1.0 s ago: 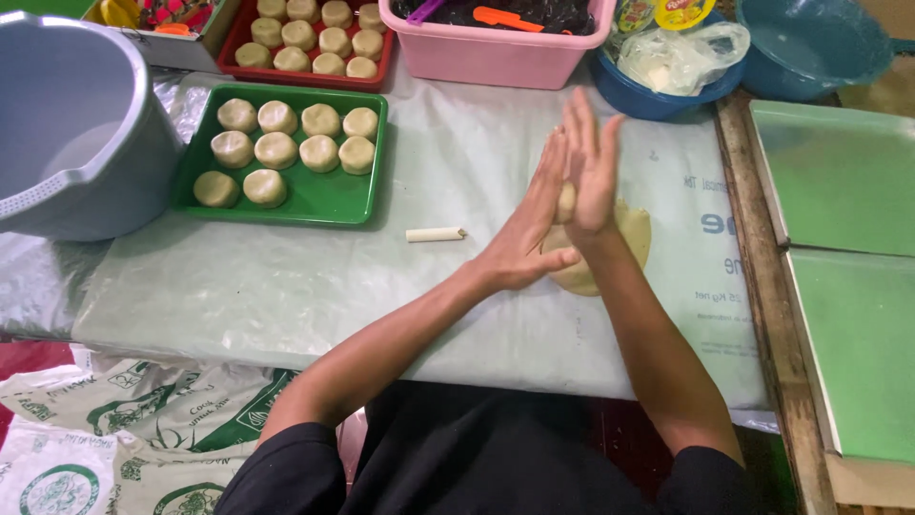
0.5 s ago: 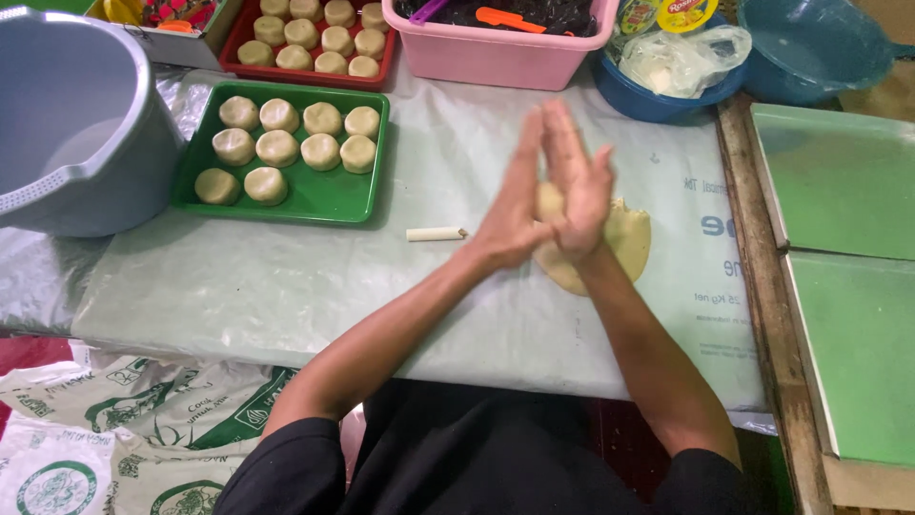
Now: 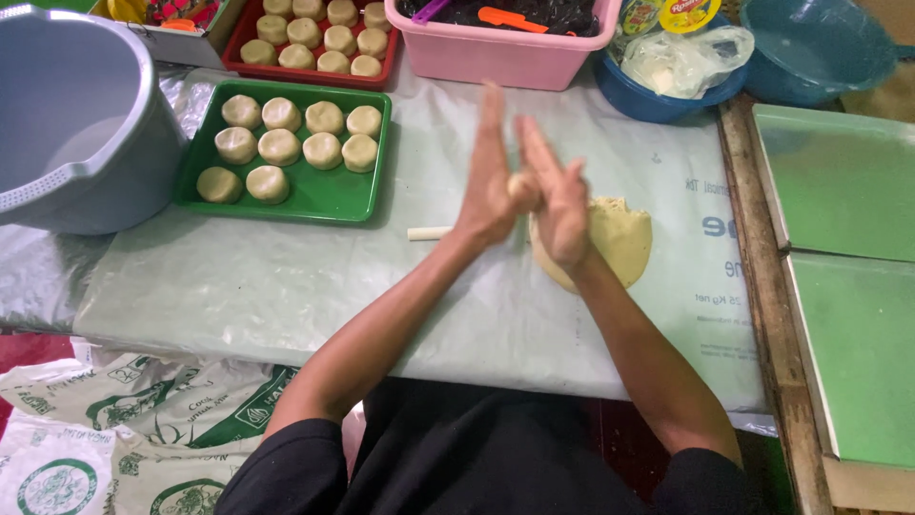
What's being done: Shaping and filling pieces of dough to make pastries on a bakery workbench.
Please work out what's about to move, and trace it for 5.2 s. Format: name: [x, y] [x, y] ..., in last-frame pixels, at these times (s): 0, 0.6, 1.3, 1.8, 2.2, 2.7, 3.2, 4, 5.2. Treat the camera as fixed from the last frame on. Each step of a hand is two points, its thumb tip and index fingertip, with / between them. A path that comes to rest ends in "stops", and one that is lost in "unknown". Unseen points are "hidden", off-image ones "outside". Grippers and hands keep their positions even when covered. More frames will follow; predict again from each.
small round dough ball: [523, 190] [504, 190] [508, 182] [529, 172] [537, 189] [517, 164] [529, 168] [527, 168] [546, 175]
left hand: [533, 180]/[499, 96] [480, 140]/[461, 91] [497, 164]/[481, 83] [537, 179]/[517, 104] [552, 186]/[537, 166] [537, 136]/[536, 174] [544, 158]/[517, 128] [542, 157]/[518, 120] [552, 176]/[521, 139]
right hand: [578, 166]/[528, 117] [537, 174]/[520, 123] [559, 164]/[515, 122] [559, 151]/[518, 136] [603, 151]/[558, 95] [509, 193]/[514, 123] [508, 194]/[513, 128] [503, 201]/[512, 135] [514, 183]/[521, 165]

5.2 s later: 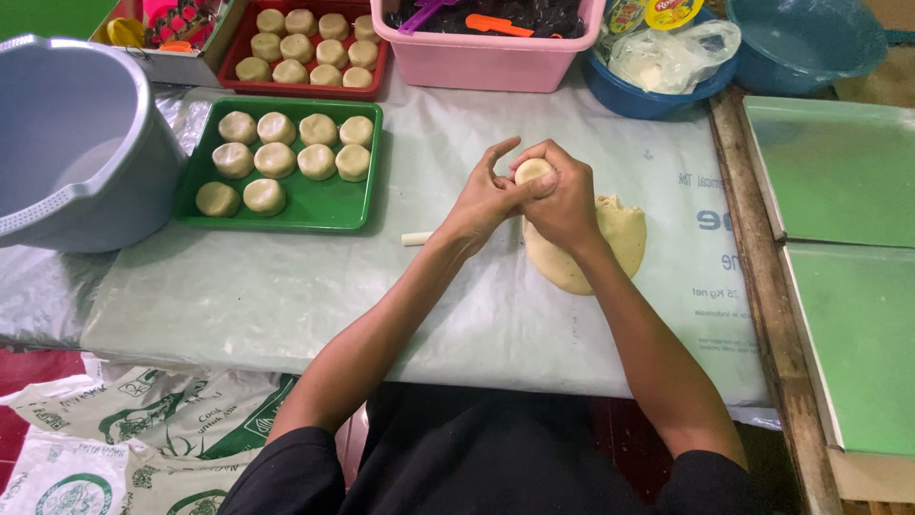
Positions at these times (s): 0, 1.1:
small round dough ball: [535, 177] [502, 181]
left hand: [540, 178]/[510, 142] [549, 189]/[528, 188]

